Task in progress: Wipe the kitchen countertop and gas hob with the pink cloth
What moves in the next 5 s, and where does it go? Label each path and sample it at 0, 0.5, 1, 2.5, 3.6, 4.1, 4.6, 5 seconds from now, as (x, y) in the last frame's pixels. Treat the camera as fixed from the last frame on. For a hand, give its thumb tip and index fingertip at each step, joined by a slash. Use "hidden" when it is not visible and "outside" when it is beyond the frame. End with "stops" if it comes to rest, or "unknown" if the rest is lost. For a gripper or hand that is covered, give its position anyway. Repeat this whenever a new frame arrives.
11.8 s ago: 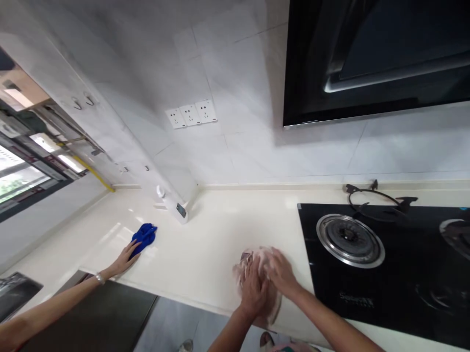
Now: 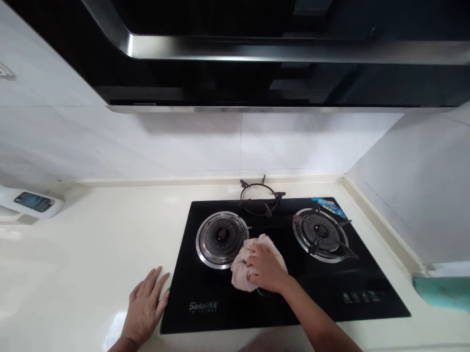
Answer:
pink cloth: (257, 263) (286, 246) (278, 249) (339, 303) hidden hidden (335, 297) (288, 329)
left hand: (165, 293)/(168, 275) (165, 291)/(168, 275) (167, 292)/(169, 276) (165, 290)/(169, 273) (166, 299)/(169, 277) (171, 302)/(173, 278) (166, 292)/(176, 277) (191, 341)/(190, 309)
right hand: (249, 274)/(247, 265) (282, 254)/(275, 245) (272, 256)/(267, 247) (334, 303)/(332, 288) unknown

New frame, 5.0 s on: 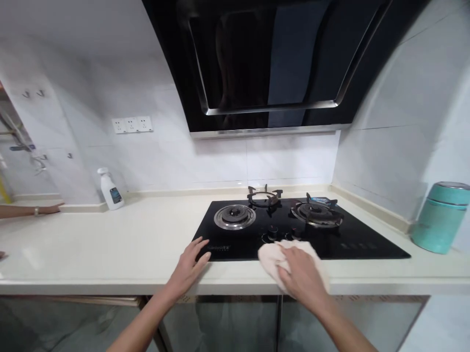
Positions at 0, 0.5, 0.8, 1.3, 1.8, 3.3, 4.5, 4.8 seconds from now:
pink cloth: (289, 264) (246, 273) (245, 271) (269, 275) (151, 283) (168, 283) (222, 281) (206, 282)
left hand: (207, 252)/(208, 241) (240, 270)/(238, 244) (261, 297)/(254, 250) (305, 302)/(291, 265) (172, 271)/(171, 265) (173, 293)/(169, 268) (236, 303)/(230, 270) (222, 297)/(212, 266)
right hand: (283, 266)/(277, 249) (243, 278)/(237, 248) (280, 256)/(273, 255) (291, 252)/(288, 245) (289, 256)/(287, 247) (288, 256)/(287, 246) (287, 256)/(286, 247) (288, 251)/(286, 244)

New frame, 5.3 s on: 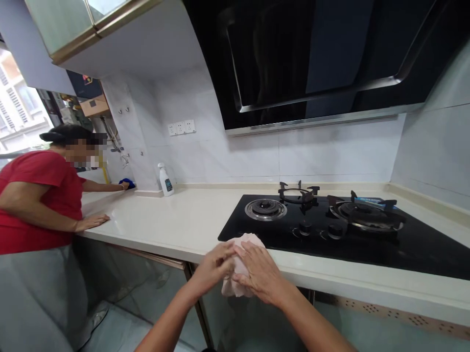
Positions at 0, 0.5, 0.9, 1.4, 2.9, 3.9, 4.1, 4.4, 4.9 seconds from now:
pink cloth: (241, 263) (266, 266) (394, 293) (308, 272) (356, 244) (325, 261) (321, 256) (313, 252) (309, 250)
left hand: (232, 258)/(238, 248) (227, 232)/(227, 226) (228, 234)/(227, 226) (230, 234)/(226, 226) (226, 236)/(229, 229) (227, 235)/(228, 228) stops
right hand: (234, 279)/(233, 248) (274, 286)/(267, 255) (410, 309)/(402, 273) (301, 293)/(303, 254) (352, 240)/(348, 229) (325, 262)/(321, 247) (316, 248)/(315, 233) (305, 251)/(309, 234) (299, 243)/(304, 232)

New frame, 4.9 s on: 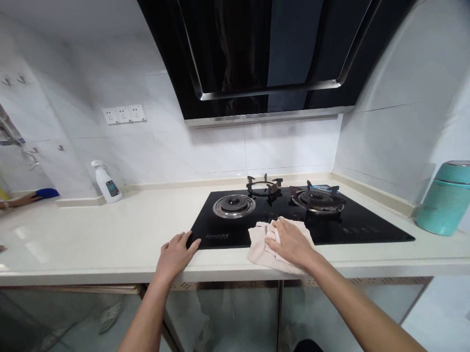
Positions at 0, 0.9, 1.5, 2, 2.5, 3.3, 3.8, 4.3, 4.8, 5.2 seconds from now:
pink cloth: (278, 244) (213, 247) (243, 232) (236, 239) (205, 246) (259, 251) (296, 229) (278, 217) (281, 216) (286, 221)
left hand: (195, 243)/(193, 233) (185, 248)/(192, 234) (194, 242)/(192, 234) (194, 239)/(194, 234) (187, 236)/(183, 226) (193, 240)/(191, 235) stops
right hand: (268, 240)/(271, 227) (201, 244)/(204, 231) (236, 227)/(242, 216) (227, 230)/(231, 220) (185, 247)/(191, 232) (254, 249)/(249, 237) (301, 217)/(302, 214) (277, 201)/(276, 203) (272, 225)/(271, 217) (278, 234)/(277, 223)

